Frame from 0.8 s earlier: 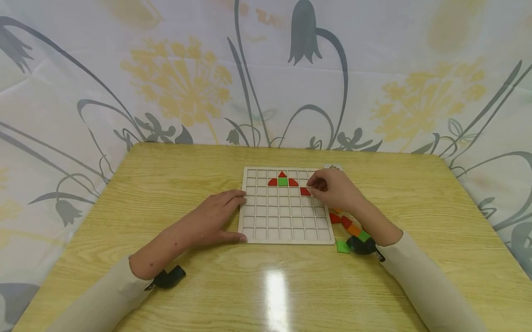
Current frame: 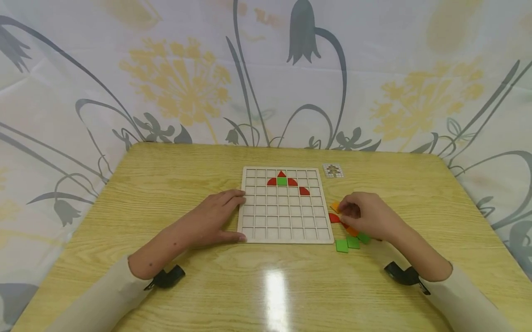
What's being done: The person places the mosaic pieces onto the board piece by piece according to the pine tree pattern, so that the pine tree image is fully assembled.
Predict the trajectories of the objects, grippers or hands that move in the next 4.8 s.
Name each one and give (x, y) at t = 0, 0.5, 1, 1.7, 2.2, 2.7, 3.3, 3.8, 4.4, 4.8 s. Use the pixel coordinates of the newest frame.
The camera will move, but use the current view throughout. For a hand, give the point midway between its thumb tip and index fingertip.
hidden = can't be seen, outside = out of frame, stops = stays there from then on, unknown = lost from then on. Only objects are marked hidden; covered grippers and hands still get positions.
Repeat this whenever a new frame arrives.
red quarter-circle tile: (345, 221) (346, 221) (346, 218) (314, 202) (289, 194) (268, 187) (260, 189) stops
right hand: (340, 215) (340, 223) (342, 221) (313, 207) (291, 194) (271, 187) (262, 187) (263, 188) (267, 188) (288, 189)

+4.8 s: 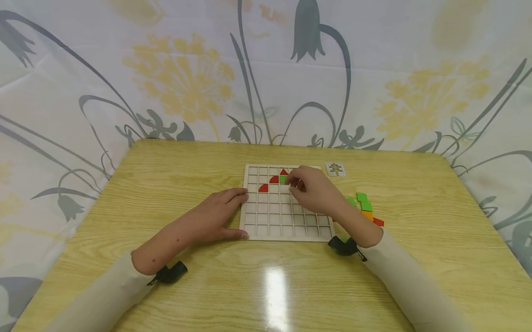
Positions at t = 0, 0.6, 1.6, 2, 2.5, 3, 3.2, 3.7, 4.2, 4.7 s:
green square tile: (367, 207) hidden (367, 206) (368, 207) (369, 206) (369, 207) (366, 202) (332, 194) (306, 190) (282, 184)
right hand: (291, 187) (341, 192) (366, 205) (369, 208) (368, 209) (370, 209) (365, 206) (334, 196) (308, 187) (285, 181)

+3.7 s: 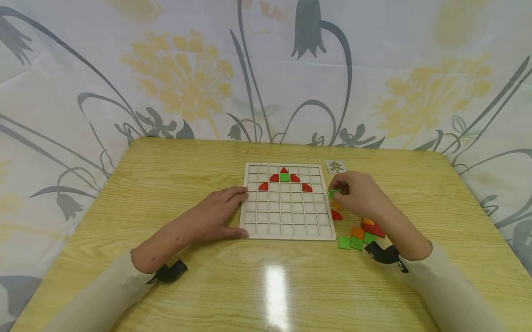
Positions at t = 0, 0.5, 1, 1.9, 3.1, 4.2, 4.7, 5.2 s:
green square tile: (332, 193) (306, 188) (282, 183) (274, 187) stops
right hand: (334, 195) (308, 185) (285, 180) (278, 184) (322, 194) (359, 195) (360, 196) (352, 191)

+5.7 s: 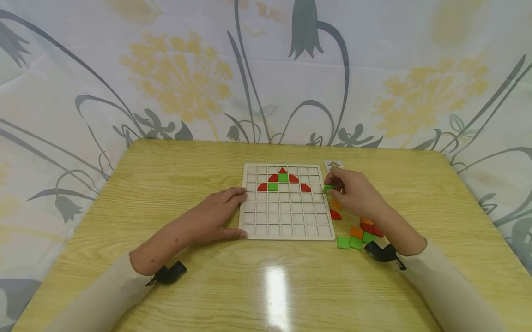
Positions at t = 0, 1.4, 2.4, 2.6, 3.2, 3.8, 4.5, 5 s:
green square tile: (327, 189) (295, 187) stops
orange square tile: (338, 203) (338, 203) (338, 203) (338, 203) (338, 203) (339, 203) (327, 195) (303, 187)
right hand: (328, 189) (295, 183) (310, 186) (322, 190) (338, 199) (339, 205) (330, 195) (306, 186)

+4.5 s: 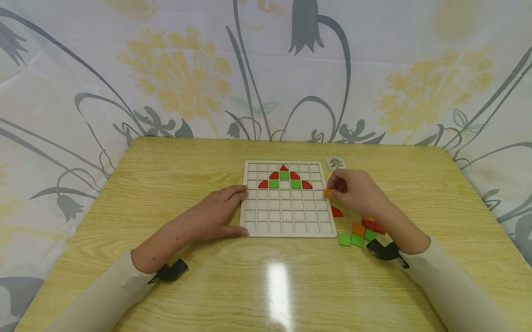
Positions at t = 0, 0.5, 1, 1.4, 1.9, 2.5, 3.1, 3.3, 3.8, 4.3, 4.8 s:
orange square tile: (328, 193) (304, 185) (289, 182) stops
red quarter-circle tile: (337, 212) (337, 212) (337, 212) (337, 212) (337, 212) (337, 212) (337, 212) (337, 211) (337, 212) (335, 208) (318, 197)
right hand: (331, 192) (307, 183) (291, 180) (288, 181) (287, 182) (307, 189) (337, 207) (336, 211) (336, 214) (337, 209) (320, 198)

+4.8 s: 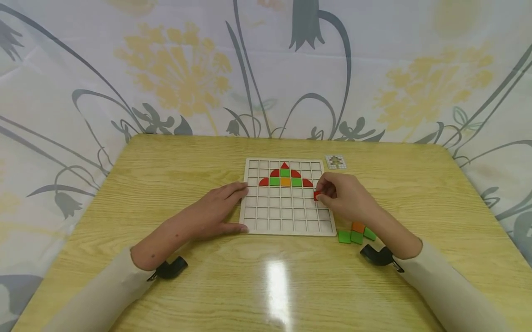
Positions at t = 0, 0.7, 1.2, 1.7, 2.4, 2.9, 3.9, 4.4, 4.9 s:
red quarter-circle tile: (318, 195) (298, 190) stops
right hand: (320, 196) (302, 189) (299, 190) (304, 190) (339, 198) (363, 205) (377, 215) (379, 219) (373, 211)

